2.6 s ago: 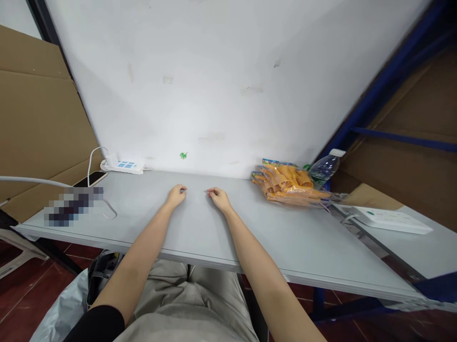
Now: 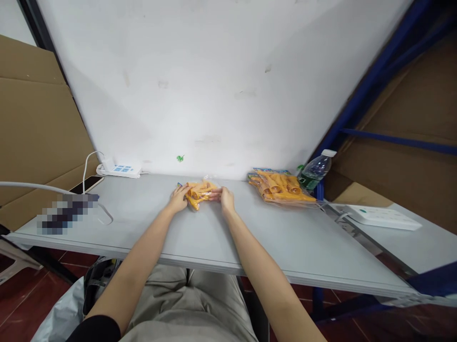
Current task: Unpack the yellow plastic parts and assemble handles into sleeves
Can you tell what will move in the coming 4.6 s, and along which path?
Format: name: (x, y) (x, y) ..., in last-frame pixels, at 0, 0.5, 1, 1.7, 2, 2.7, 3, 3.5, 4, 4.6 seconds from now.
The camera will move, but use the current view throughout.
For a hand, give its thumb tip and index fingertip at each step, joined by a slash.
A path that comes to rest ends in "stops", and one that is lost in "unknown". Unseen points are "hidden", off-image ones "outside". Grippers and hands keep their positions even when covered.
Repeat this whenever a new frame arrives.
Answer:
clear plastic bag with colorful header: (201, 192) (200, 190) (200, 186) (197, 167) (194, 167) (197, 159) (188, 161) (191, 188) (193, 194) (197, 189)
bunch of yellow plastic parts: (201, 193) (201, 191) (200, 187) (196, 173) (195, 178) (197, 185) stops
right hand: (219, 185)/(213, 191) (194, 205)/(197, 189) (210, 191)/(206, 187) (208, 158)/(207, 161) (205, 154)/(205, 161) (228, 136)/(218, 143) (217, 162)/(206, 167) (207, 182)/(205, 185) (208, 184)/(210, 191) (216, 182)/(212, 185)

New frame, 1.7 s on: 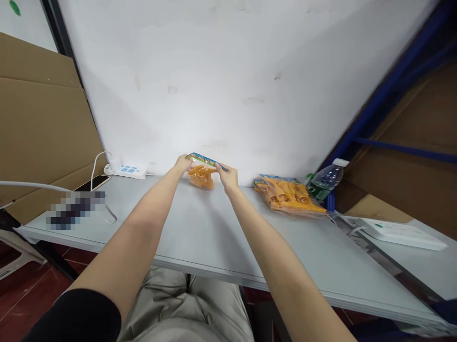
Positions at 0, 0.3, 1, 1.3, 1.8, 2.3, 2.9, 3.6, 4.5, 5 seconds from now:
clear plastic bag with colorful header: (204, 170) (201, 170) (206, 162) (196, 163) (196, 191) (198, 197) (202, 192) (200, 194) (208, 176) (135, 167)
bunch of yellow plastic parts: (201, 177) (200, 181) (203, 188) stops
left hand: (195, 160)/(195, 159) (192, 160)/(191, 159) (197, 153)/(198, 152) (171, 155)/(176, 155) (186, 181)/(186, 185) (184, 185)/(180, 194) (182, 186)/(182, 191) (185, 189)/(181, 179) (196, 196)/(209, 187) (132, 182)/(142, 175)
right hand: (215, 162)/(213, 164) (212, 158)/(211, 165) (236, 141)/(226, 147) (224, 166)/(212, 170) (212, 186)/(210, 189) (213, 188)/(215, 195) (221, 187)/(217, 189) (219, 187)/(214, 188) (227, 185)/(230, 180) (205, 201)/(202, 192)

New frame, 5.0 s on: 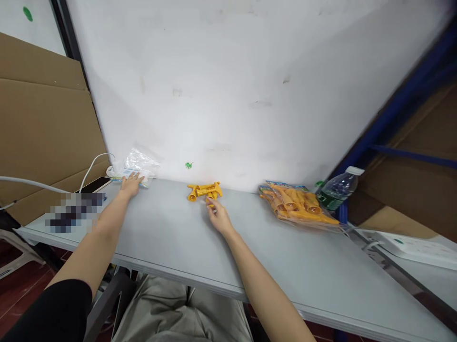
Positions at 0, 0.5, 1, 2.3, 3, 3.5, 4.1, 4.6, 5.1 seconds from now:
clear plastic bag with colorful header: (137, 169) (132, 170) (134, 172) (133, 176) (128, 182) stops
clear plastic bag with colorful header: (296, 203) (296, 203) (296, 203) (296, 203) (296, 203) (296, 203) (298, 202) (299, 203) (313, 192)
bunch of yellow plastic parts: hidden hidden hidden hidden hidden hidden hidden (299, 203) (309, 192)
left hand: (134, 185)/(144, 177) (145, 187)/(137, 180) (145, 185)/(144, 175) (148, 192)/(141, 190) (152, 164)/(154, 165) (205, 193)/(205, 187) (207, 196)/(205, 187) (207, 197)/(205, 189) (201, 193)/(202, 189)
right hand: (208, 206)/(205, 197) (205, 212)/(199, 206) (206, 212)/(202, 204) (208, 211)/(204, 205) (250, 191)/(249, 194) (291, 207)/(272, 204) (282, 203)/(278, 201) (295, 210)/(291, 209) (289, 173)/(282, 178)

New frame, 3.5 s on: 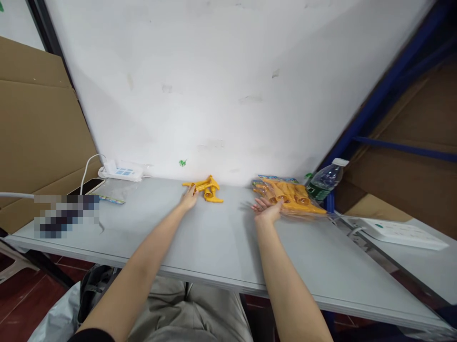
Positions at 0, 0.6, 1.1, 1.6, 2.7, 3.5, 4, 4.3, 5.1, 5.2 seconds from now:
clear plastic bag with colorful header: (288, 196) (288, 195) (289, 196) (302, 185) (200, 184) (201, 180) (205, 178) (203, 173) (201, 159) (203, 165)
bunch of yellow plastic parts: hidden hidden (289, 196) (298, 185) (199, 183) (200, 179) (207, 181) (203, 178) (204, 190) (204, 190)
left hand: (199, 191)/(200, 185) (202, 194)/(199, 185) (201, 194)/(200, 186) (195, 191)/(197, 187) (199, 180)/(195, 174) (187, 180)/(190, 181) (187, 170)/(190, 171) (186, 161)/(187, 159) (184, 153)/(187, 160) (188, 157)/(190, 163)
right hand: (282, 201)/(264, 198) (273, 197)/(270, 195) (286, 203)/(282, 202) (279, 168)/(273, 173) (219, 181)/(218, 182) (213, 181)/(219, 178) (221, 169)/(223, 163) (222, 157)/(225, 150) (222, 176)/(230, 159) (227, 171)/(225, 167)

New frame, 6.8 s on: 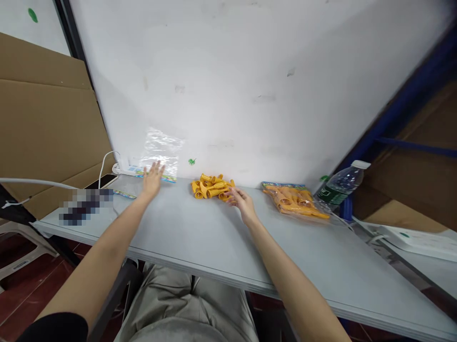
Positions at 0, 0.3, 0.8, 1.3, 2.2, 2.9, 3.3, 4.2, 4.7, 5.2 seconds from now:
clear plastic bag with colorful header: (160, 156) (132, 172) (134, 176) (136, 172) (133, 181) stops
clear plastic bag with colorful header: (295, 201) (295, 201) (295, 201) (295, 201) (295, 201) (294, 203) (261, 188) (208, 181) (214, 182) (216, 176)
bunch of yellow plastic parts: hidden hidden hidden hidden (295, 202) (294, 204) (257, 187) (207, 180) (213, 183) (212, 178)
left hand: (157, 179)/(165, 166) (134, 192)/(134, 183) (147, 192)/(150, 184) (145, 188)/(149, 184) (203, 196)/(203, 185) (198, 192)/(199, 182) (200, 188)/(202, 182) unknown
right hand: (231, 188)/(228, 189) (226, 200)/(227, 202) (226, 201)/(226, 204) (224, 202)/(224, 203) (281, 198)/(273, 201) (275, 193)/(265, 197) (260, 183)/(251, 186) (233, 179)/(232, 183) (219, 187)/(220, 193) (228, 168)/(228, 171)

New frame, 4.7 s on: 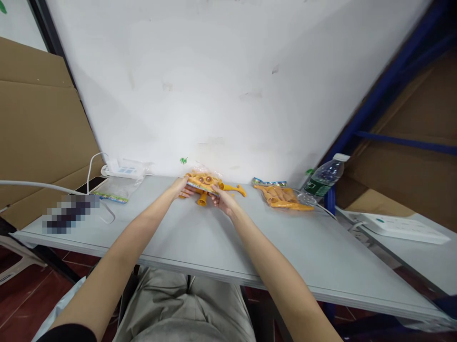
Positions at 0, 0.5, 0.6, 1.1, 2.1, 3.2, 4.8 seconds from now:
clear plastic bag with colorful header: (204, 181) (206, 175) (207, 174) (202, 161) (202, 194) (193, 176) hidden
left hand: (192, 174)/(195, 182) (192, 160)/(195, 165) (191, 155)/(195, 160) (190, 154)/(197, 151) (186, 172)/(186, 184) (168, 158)/(172, 161) unknown
right hand: (211, 185)/(211, 191) (218, 165)/(219, 169) (220, 160)/(220, 165) (232, 151)/(223, 159) (223, 175)/(225, 183) (211, 179)/(215, 186) (217, 199)/(216, 199)

